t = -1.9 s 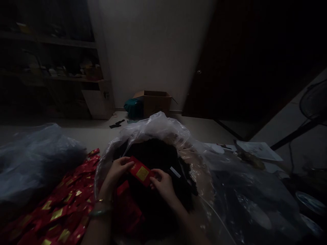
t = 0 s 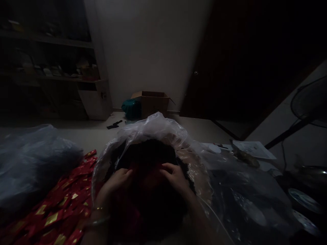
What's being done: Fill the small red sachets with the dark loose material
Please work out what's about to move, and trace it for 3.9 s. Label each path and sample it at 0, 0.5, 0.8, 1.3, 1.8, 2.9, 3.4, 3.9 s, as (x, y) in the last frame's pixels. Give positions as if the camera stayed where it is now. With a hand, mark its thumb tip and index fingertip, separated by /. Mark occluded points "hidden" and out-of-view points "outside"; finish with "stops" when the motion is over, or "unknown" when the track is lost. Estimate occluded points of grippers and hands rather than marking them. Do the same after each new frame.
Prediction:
red sachet with gold label: (148, 177) (150, 185) (154, 185) (152, 185) (157, 185) (156, 187) (157, 187) (157, 190)
left hand: (135, 170)/(133, 178) (154, 173)/(157, 177) (154, 170)/(156, 173) (157, 174)/(159, 176) (158, 176)/(160, 188) (159, 184)/(164, 183) (160, 186)/(164, 187) (161, 183)/(164, 191)
right hand: (160, 170)/(157, 167) (156, 171)/(153, 162) (158, 169)/(154, 159) (156, 171)/(156, 174) (159, 188)/(158, 188) (153, 185)/(154, 196) (156, 185)/(159, 198) (157, 191)/(162, 200)

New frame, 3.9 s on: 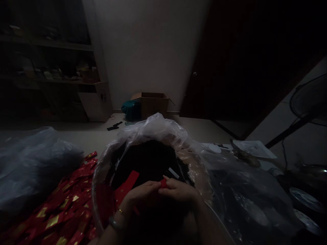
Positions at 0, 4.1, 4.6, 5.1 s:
red sachet with gold label: (157, 191) (146, 180) (152, 178) (152, 180)
left hand: (162, 184)/(164, 192) (145, 168)/(153, 169) (150, 166)/(160, 177) (151, 167)/(158, 174)
right hand: (157, 192)/(163, 201) (152, 170)/(151, 166) (157, 163)/(158, 166) (155, 165)/(155, 168)

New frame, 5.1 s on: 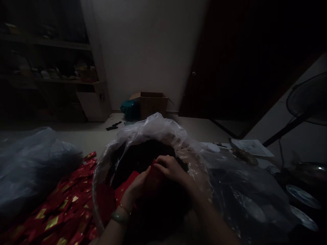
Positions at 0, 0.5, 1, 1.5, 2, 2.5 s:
red sachet with gold label: (152, 180) (154, 179) (155, 180) (153, 188) (153, 185) (151, 180)
small black handheld heat sealer: hidden hidden hidden hidden (186, 176) (182, 170)
left hand: (151, 166)/(158, 174) (160, 172)/(161, 173) stops
right hand: (155, 165)/(156, 167) (156, 163)/(154, 165) (159, 166)/(159, 168) (156, 168)/(157, 171) (157, 167)/(157, 170) (180, 174)/(180, 170)

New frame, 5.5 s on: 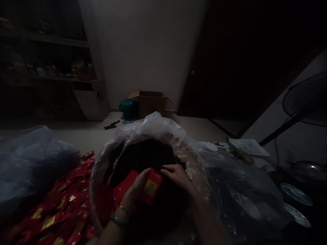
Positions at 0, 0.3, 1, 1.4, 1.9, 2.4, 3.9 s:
red sachet with gold label: (151, 186) (150, 188) (153, 191) (147, 180) hidden hidden hidden
red sachet with gold label: (124, 186) (124, 186) (124, 186) (124, 186) (132, 177) (141, 180) (150, 186)
small black handheld heat sealer: (161, 169) (162, 169) (166, 163) (172, 158) (174, 159) (176, 163) (181, 170)
left hand: (150, 167)/(157, 172) (155, 170)/(157, 175) (154, 168)/(154, 175) (140, 161)/(155, 166) (136, 180)/(132, 176) (145, 169)/(144, 171) (155, 176)/(160, 183)
right hand: (161, 170)/(159, 167) (160, 171)/(157, 170) (159, 172)/(160, 162) (166, 162)/(167, 155) (169, 161)/(171, 157) (173, 165)/(170, 159) (153, 182)/(154, 184)

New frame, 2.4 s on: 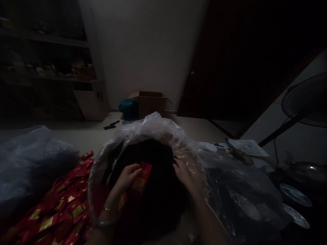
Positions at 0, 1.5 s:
red sachet with gold label: (140, 181) (149, 187)
small black handheld heat sealer: (175, 164) (180, 171)
left hand: (144, 170)/(143, 172) (154, 177)/(159, 184)
right hand: (172, 166)/(170, 160) (152, 183)/(153, 184)

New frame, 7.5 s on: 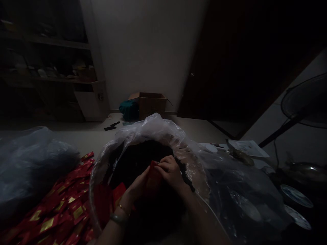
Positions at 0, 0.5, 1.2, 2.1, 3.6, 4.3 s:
red sachet with gold label: (152, 178) (153, 181) (155, 192) (150, 182) (151, 192) (151, 190)
small black handheld heat sealer: (185, 176) (185, 176) (185, 176) (179, 168) (162, 171) (163, 171)
right hand: (155, 166)/(155, 169) (154, 171)/(154, 176) (156, 171)/(157, 174) (175, 170)/(177, 167) (159, 174)/(157, 176) (160, 174)/(157, 174)

